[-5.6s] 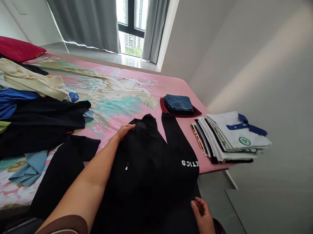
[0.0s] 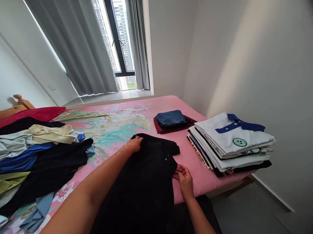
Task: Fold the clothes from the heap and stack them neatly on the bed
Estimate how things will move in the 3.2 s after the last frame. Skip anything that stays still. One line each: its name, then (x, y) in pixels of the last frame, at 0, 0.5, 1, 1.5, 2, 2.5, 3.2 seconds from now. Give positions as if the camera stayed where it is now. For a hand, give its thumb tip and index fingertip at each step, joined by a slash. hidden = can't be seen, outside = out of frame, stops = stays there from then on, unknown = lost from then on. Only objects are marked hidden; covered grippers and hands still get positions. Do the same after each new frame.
black sweatshirt with white lettering: (142, 182) (138, 181) (138, 183) (124, 204) (108, 224) (102, 228) (111, 223)
left hand: (139, 145)/(144, 138) (132, 142)/(137, 139) (140, 137)/(142, 137) (120, 146)/(121, 144) (90, 156)/(94, 153) (87, 162)/(90, 159) (89, 158)/(91, 155)
right hand: (178, 171)/(179, 165) (177, 171)/(178, 168) (178, 170)/(178, 168) (170, 179)/(169, 166) (157, 194)/(159, 195) (155, 202)/(159, 204) (163, 212)/(165, 208)

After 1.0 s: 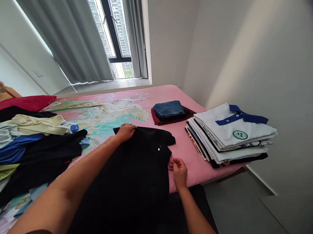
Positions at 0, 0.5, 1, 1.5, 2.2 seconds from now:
black sweatshirt with white lettering: (133, 175) (117, 197) (100, 218) (93, 222) (104, 216)
left hand: (135, 129)/(137, 129) (111, 139)/(113, 137) (76, 151)/(81, 147) (74, 157)/(79, 153) (78, 152)/(81, 148)
right hand: (173, 162)/(174, 160) (165, 171)/(164, 158) (152, 186)/(153, 187) (149, 196)/(153, 197) (156, 204)/(159, 199)

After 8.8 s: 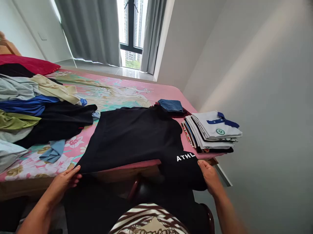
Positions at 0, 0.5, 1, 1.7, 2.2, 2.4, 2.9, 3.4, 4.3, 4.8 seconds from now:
black sweatshirt with white lettering: (137, 140) (136, 142) (140, 145) (144, 142) (138, 135) (136, 137) (138, 139) (140, 142) (141, 141) (141, 137)
right hand: (197, 163)/(194, 168) (188, 166)/(186, 166) (184, 144)/(184, 143) (186, 145)/(186, 144) (186, 140)/(185, 143) (181, 140)/(181, 144) (174, 136)/(176, 132) (172, 140)/(174, 135) (167, 141)/(167, 136) (138, 154)/(136, 144)

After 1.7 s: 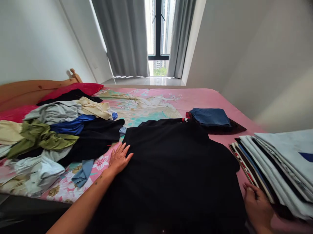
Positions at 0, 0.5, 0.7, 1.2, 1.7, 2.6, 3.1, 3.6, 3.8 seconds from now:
black sweatshirt with white lettering: (174, 169) (165, 158) (163, 160) (165, 166) (167, 167) (169, 167) (168, 163) (162, 160) (165, 159)
left hand: (129, 153)/(127, 146) (133, 154)/(129, 145) (133, 155)/(130, 145) (131, 156)/(129, 147) (132, 158)/(129, 148) (138, 167)/(134, 156) (157, 156)/(155, 147) (156, 156)/(153, 145) (155, 155)/(153, 144)
right hand: (247, 187)/(243, 182) (247, 180)/(242, 182) (235, 177)/(236, 182) (224, 171)/(225, 163) (215, 172)/(218, 162) (207, 173)/(207, 163) (165, 194)/(162, 175) (172, 157)/(171, 150) (194, 149)/(196, 142)

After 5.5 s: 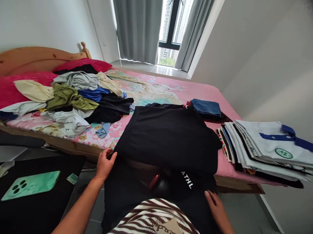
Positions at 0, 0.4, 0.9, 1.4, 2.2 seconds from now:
left hand: (116, 152)/(112, 149) (140, 170)/(139, 169) (174, 174)/(170, 168) (186, 181)/(183, 179) (202, 219)/(203, 210)
right hand: (206, 192)/(205, 190) (186, 188)/(191, 186) (184, 177)/(191, 178) (201, 173)/(199, 172) (212, 200)/(204, 183)

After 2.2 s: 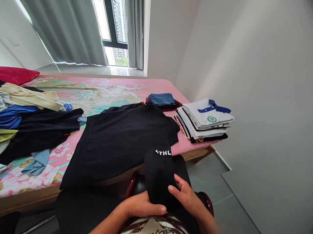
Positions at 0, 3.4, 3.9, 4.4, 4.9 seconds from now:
black sweatshirt with white lettering: (125, 142) (122, 132) (124, 130) (128, 129) (129, 131)
right hand: (170, 185)/(165, 172) (176, 121)/(173, 113) (169, 132)/(171, 129) (172, 132)/(174, 136) (174, 136)/(175, 138)

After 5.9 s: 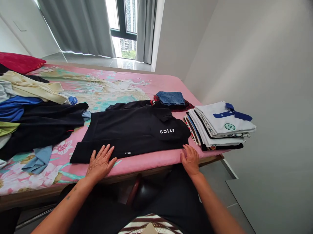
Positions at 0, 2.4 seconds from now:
right hand: (182, 152)/(183, 145) (147, 157)/(145, 147)

